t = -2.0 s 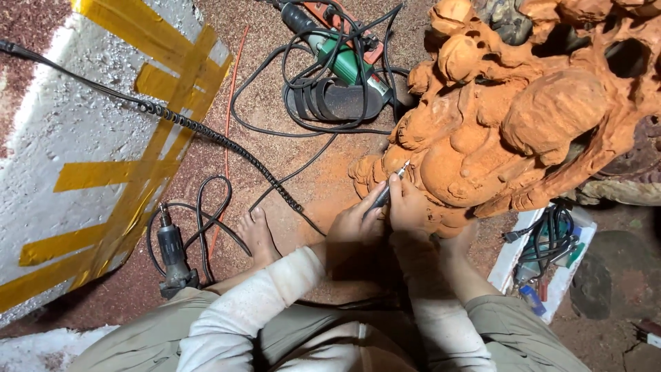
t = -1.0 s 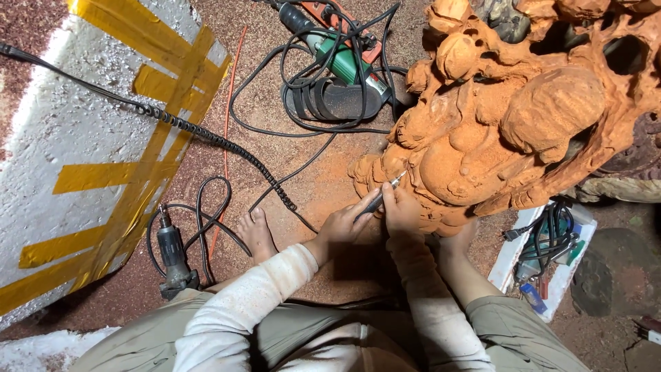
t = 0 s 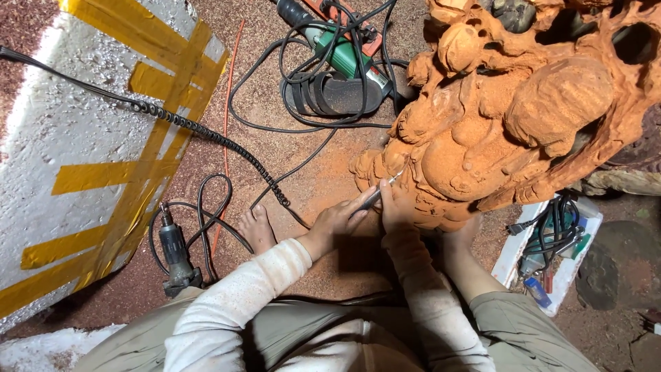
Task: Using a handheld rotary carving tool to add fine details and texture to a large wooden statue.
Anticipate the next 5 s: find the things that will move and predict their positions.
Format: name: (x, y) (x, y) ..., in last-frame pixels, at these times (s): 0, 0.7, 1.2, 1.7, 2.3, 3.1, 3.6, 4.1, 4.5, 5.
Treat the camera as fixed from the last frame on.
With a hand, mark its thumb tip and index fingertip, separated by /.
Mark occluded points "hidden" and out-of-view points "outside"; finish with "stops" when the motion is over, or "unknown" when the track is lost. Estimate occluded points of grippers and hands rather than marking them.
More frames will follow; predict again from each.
pen-style rotary carving tool with coiled cord: (373, 197) (371, 198) (375, 190) (378, 188) (373, 179) (374, 168) (370, 165) stops
left hand: (364, 215)/(371, 190) (361, 215)/(370, 190) (365, 208)/(374, 184) (371, 207)/(378, 181) (363, 193)/(377, 167) (361, 181)/(377, 158) (357, 175)/(374, 151) (355, 175)/(372, 152) (356, 171)/(375, 149) (359, 172)/(377, 150)
right hand: (383, 178)/(378, 195) (376, 179)/(374, 197) (387, 175)/(376, 185) (389, 164)/(378, 179) (391, 160)/(380, 172) (392, 147)/(387, 147) (390, 143)/(389, 145) (392, 142)/(395, 144) (390, 140)/(393, 143) (392, 137)/(394, 140)

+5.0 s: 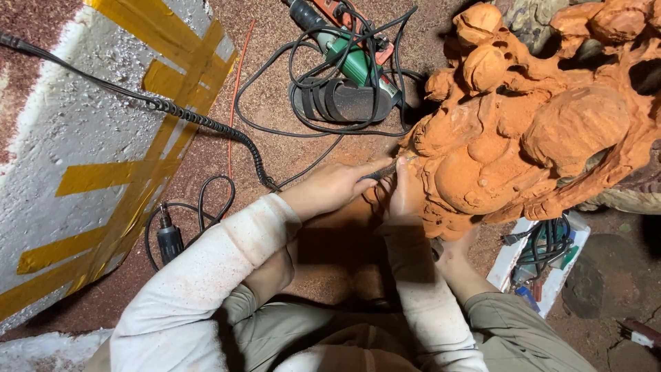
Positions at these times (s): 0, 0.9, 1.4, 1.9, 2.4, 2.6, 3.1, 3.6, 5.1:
pen-style rotary carving tool with coiled cord: (381, 173) (409, 190) (407, 197) (428, 199) (490, 168) (489, 161) (492, 159) (500, 152) (501, 149)
left hand: (371, 183)/(388, 161) (405, 207)/(415, 175) (405, 212)/(412, 178) (432, 218)/(431, 176) (489, 179)/(474, 148) (488, 168)/(473, 142) (492, 165)/(473, 139) (496, 161)/(482, 135) (488, 151)/(482, 129)
right hand: (401, 148)/(400, 150) (425, 167)/(417, 174) (420, 169)/(413, 177) (429, 172)/(421, 189) (490, 141)/(501, 155) (486, 133)/(501, 154) (488, 134)/(500, 155) (501, 130)/(511, 150) (504, 124)/(526, 152)

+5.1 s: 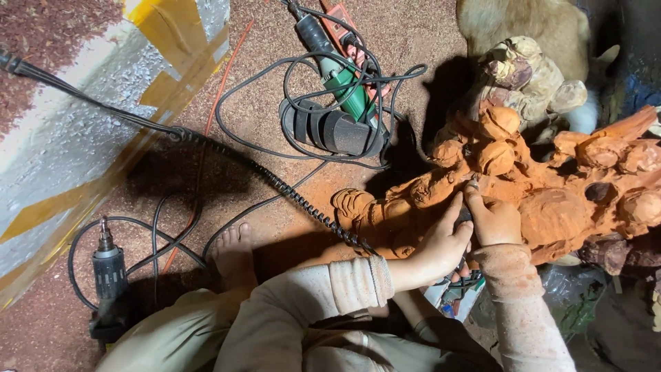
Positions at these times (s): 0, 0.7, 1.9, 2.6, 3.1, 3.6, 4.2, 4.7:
pen-style rotary carving tool with coiled cord: (464, 215) (466, 220) (465, 222) (462, 222) (451, 232) (423, 230) (430, 229) (431, 229)
left hand: (469, 224)/(457, 198) (478, 232)/(448, 201) (474, 235)/(450, 206) (473, 233)/(447, 208) (459, 250)/(439, 212) (429, 248)/(436, 213) (446, 255)/(447, 220) (443, 253)/(444, 217)
right hand: (465, 192)/(472, 215) (463, 195)/(465, 218) (460, 198)/(468, 223) (458, 199)/(466, 222) (449, 211)/(453, 236) (435, 207)/(412, 213) (434, 202)/(413, 213) (439, 202)/(419, 217)

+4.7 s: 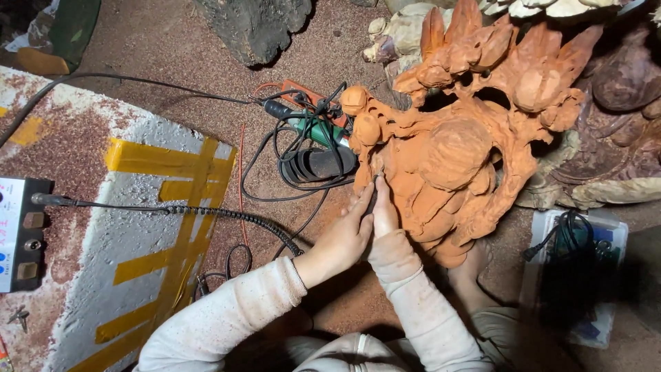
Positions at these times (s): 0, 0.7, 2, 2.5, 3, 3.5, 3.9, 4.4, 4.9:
pen-style rotary carving tool with coiled cord: (371, 204) (366, 207) (368, 207) (368, 202) (357, 230) (360, 236) (366, 230) (361, 227) (346, 214)
left hand: (369, 220)/(370, 187) (371, 223)/(371, 187) (372, 226)/(372, 189) (371, 220)/(371, 182) (353, 249)/(354, 215) (348, 260)/(349, 232) (349, 247)/(350, 222) (341, 244)/(343, 221) (326, 229)/(333, 207)
right hand: (382, 175)/(365, 197) (376, 179)/(366, 204) (375, 176)/(360, 197) (378, 168)/(360, 188) (360, 197)/(358, 210) (365, 220)/(373, 236) (374, 211)/(380, 223) (369, 208)/(376, 216) (363, 194)/(369, 201)

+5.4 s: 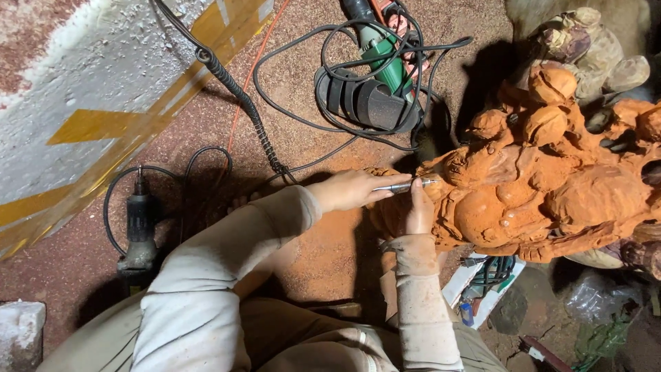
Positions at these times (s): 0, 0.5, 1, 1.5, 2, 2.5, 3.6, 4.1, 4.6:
pen-style rotary carving tool with coiled cord: (398, 187) (401, 184) (401, 181) (400, 180) (404, 191) (398, 202) (394, 202) (395, 200) (390, 205)
left hand: (388, 193)/(408, 176) (392, 188)/(412, 173) (393, 184)/(414, 170) (392, 185)/(412, 172) (395, 195)/(415, 182) (392, 210)/(411, 196) (392, 213)/(409, 193) (399, 215)/(409, 190) (408, 224)/(415, 192)
right hand: (421, 179)/(411, 182) (420, 177)/(406, 175) (423, 170)/(412, 170) (422, 171)/(409, 171) (427, 186)/(416, 183) (415, 193)/(401, 193) (406, 194)/(394, 197) (410, 185)/(396, 192) (398, 182)/(383, 187)

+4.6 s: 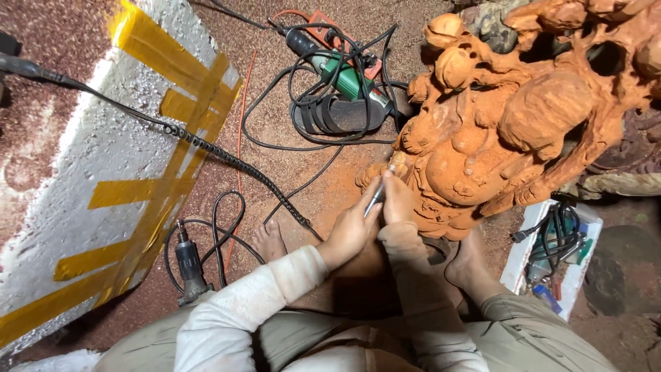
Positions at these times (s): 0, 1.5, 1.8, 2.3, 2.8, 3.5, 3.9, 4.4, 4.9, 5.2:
pen-style rotary carving tool with coiled cord: (376, 197) (372, 194) (370, 195) (369, 191) (368, 191) (371, 197) (378, 213) (396, 208) (403, 200) (400, 199)
left hand: (383, 207)/(382, 176) (377, 206)/(380, 178) (373, 208)/(377, 179) (363, 205)/(375, 182) (363, 205)/(377, 185) (366, 211)/(378, 188) (375, 226)/(375, 194) (388, 229)/(382, 194) (393, 213)/(386, 183) (392, 213)/(384, 186)
right hand: (383, 174)/(377, 184) (381, 170)/(375, 190) (378, 175)/(374, 193) (380, 178)/(373, 194) (381, 182)/(371, 193) (383, 186)/(375, 194) (385, 193)/(385, 200) (399, 183)/(405, 197) (413, 171)/(417, 187) (405, 174)/(414, 189)

